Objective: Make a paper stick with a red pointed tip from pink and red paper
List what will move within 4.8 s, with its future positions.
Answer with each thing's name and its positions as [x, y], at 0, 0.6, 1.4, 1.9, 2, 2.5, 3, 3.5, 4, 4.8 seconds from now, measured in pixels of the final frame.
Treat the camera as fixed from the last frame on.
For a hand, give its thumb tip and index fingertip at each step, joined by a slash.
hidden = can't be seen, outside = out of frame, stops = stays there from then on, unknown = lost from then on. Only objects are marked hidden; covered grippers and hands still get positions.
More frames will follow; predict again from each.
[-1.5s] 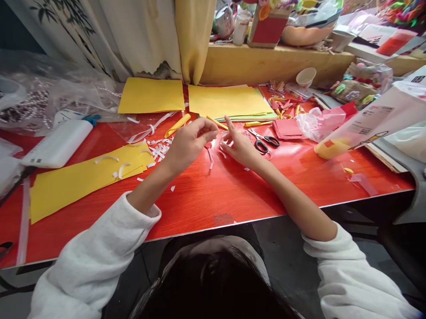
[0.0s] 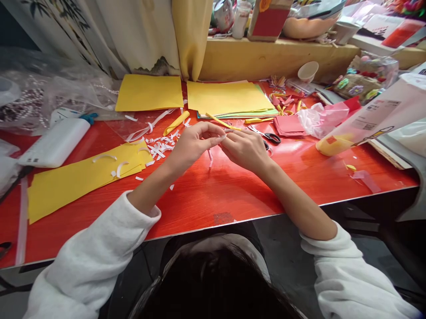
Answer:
pink paper stick with red pointed tip: [210, 152] [210, 152] [210, 140] [213, 138] [213, 137] [234, 118] [237, 117] [253, 114] [236, 116] [235, 111]
left hand: [224, 139]/[225, 137] [223, 140]/[227, 131] [210, 158]/[208, 157] [213, 157]/[211, 153] [211, 150]/[211, 150] [213, 134]/[214, 139] [220, 134]/[216, 144] [209, 124]/[211, 137] [219, 136]/[220, 143] [224, 142]/[225, 131]
right hand: [224, 141]/[221, 144] [227, 139]/[223, 145] [217, 148]/[223, 157] [220, 149]/[221, 145] [218, 147]/[222, 145] [224, 126]/[222, 135] [226, 130]/[223, 138] [227, 125]/[227, 130] [216, 136]/[218, 145] [229, 120]/[225, 134]

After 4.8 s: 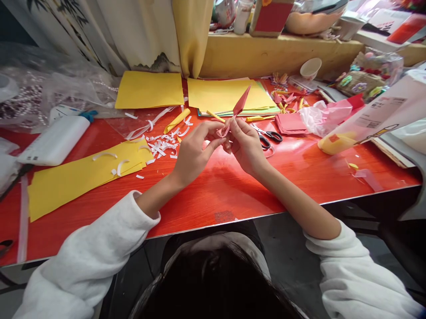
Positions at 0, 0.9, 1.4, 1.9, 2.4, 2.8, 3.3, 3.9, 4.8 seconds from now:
pink paper stick with red pointed tip: [238, 108] [223, 103] [219, 97] [225, 95] [217, 97] [215, 101] [210, 104] [214, 107] [212, 108]
small thin pink paper strip: [222, 134] [225, 143] [219, 135] stops
left hand: [225, 140]/[226, 129] [223, 141]/[226, 140] [218, 136]/[218, 132] [216, 135]/[218, 133] [217, 136]/[222, 136] [217, 133]/[222, 134] [218, 135]/[219, 132] [218, 135]/[221, 132] [216, 138]/[214, 131]
right hand: [231, 118]/[226, 132] [228, 122]/[226, 131] [222, 128]/[216, 122] [220, 131]/[220, 130] [222, 134]/[219, 132] [222, 135]/[212, 126] [220, 137]/[211, 130] [222, 132]/[213, 128] [220, 137]/[214, 136]

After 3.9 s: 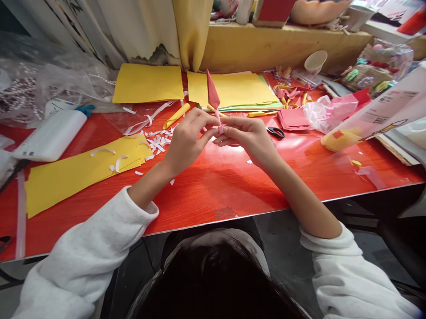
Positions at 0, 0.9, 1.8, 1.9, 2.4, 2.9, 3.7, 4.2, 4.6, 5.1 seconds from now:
pink paper stick with red pointed tip: [214, 100] [212, 101] [207, 97] [206, 97] [203, 114] [232, 166] [229, 164] [226, 162] [225, 162] [232, 140]
small thin pink paper strip: [221, 130] [219, 132] [216, 127] [214, 126] hidden hidden [210, 137] [213, 134] [214, 134] [207, 125]
left hand: [219, 130]/[221, 127] [216, 133]/[215, 126] [215, 120]/[214, 125] [216, 122]/[211, 124] [220, 125]/[215, 127] [218, 131]/[218, 125] [218, 123]/[209, 139] [217, 129]/[211, 133] [215, 132]/[212, 136] [209, 122]/[205, 125]
right hand: [222, 127]/[213, 123] [220, 132]/[215, 131] [217, 129]/[209, 123] [216, 131]/[207, 122] [223, 125]/[216, 124] [218, 132]/[211, 107] [211, 139]/[211, 146] [212, 136]/[210, 143] [210, 139]/[209, 146] [214, 135]/[209, 127]

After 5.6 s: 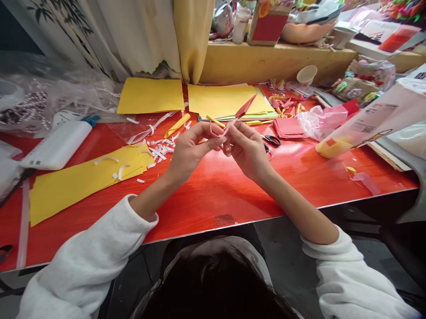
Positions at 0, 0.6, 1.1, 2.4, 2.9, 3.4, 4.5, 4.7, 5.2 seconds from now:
pink paper stick with red pointed tip: [240, 113] [242, 116] [243, 114] [225, 112] [224, 112] [224, 113] [210, 114] [203, 112] [199, 111]
small thin pink paper strip: [215, 132] [213, 129] [217, 134] [220, 139] [217, 136] [217, 139] [214, 139] stops
left hand: [225, 138]/[222, 135] [224, 133]/[222, 145] [217, 131]/[218, 133] [220, 144]/[221, 138] [216, 143]/[225, 129] [215, 137]/[222, 129] [211, 135]/[211, 135] [213, 135]/[210, 135] [211, 132]/[209, 133]
right hand: [230, 125]/[228, 134] [230, 128]/[225, 137] [226, 129]/[225, 137] [224, 130]/[222, 135] [221, 135]/[221, 138] [219, 137]/[223, 141] [212, 143]/[206, 141] [216, 139]/[213, 135] [217, 139]/[212, 136]

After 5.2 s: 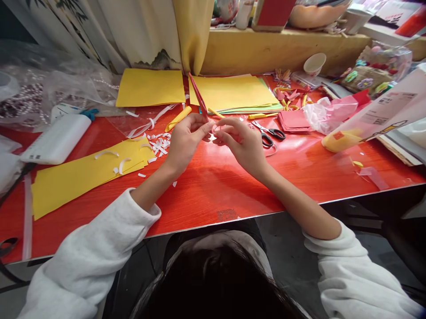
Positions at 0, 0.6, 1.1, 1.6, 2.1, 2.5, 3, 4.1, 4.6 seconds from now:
pink paper stick with red pointed tip: [201, 102] [207, 105] [207, 106] [216, 149] [215, 161] [213, 165] [218, 162] stops
small thin pink paper strip: [214, 129] [214, 131] [213, 132] [224, 131] [231, 136] [222, 130] [219, 133] [222, 136] [224, 135]
left hand: [214, 124]/[211, 126] [217, 124]/[211, 127] [216, 125]/[211, 126] [215, 136]/[222, 137] [227, 135]/[227, 138] [223, 129]/[220, 134] [219, 129]/[220, 133] [222, 130]/[222, 134] [225, 130]/[226, 134]
right hand: [220, 132]/[215, 128] [220, 133]/[210, 132] [218, 135]/[208, 131] [227, 128]/[216, 125] [220, 142]/[211, 147] [218, 142]/[210, 144] [220, 135]/[217, 135] [221, 133]/[220, 130] [222, 133]/[228, 135]

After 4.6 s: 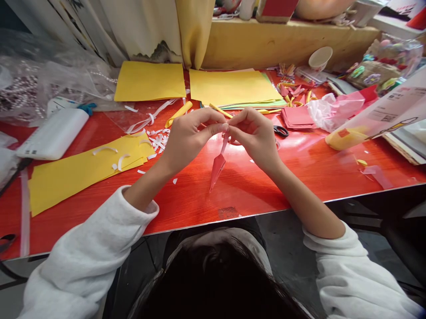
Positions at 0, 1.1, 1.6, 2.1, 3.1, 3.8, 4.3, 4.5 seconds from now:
left hand: [228, 126]/[228, 129] [227, 125]/[233, 127] [223, 127]/[231, 124] [226, 128]/[227, 124] [220, 128]/[219, 126] [226, 121]/[222, 131] [228, 125]/[224, 132] [216, 107]/[215, 97]
right hand: [225, 128]/[231, 131] [228, 125]/[231, 128] [227, 127]/[225, 124] [229, 127]/[225, 129] [226, 130]/[223, 133] [226, 130]/[221, 122] [226, 132]/[223, 135] [227, 128]/[222, 131]

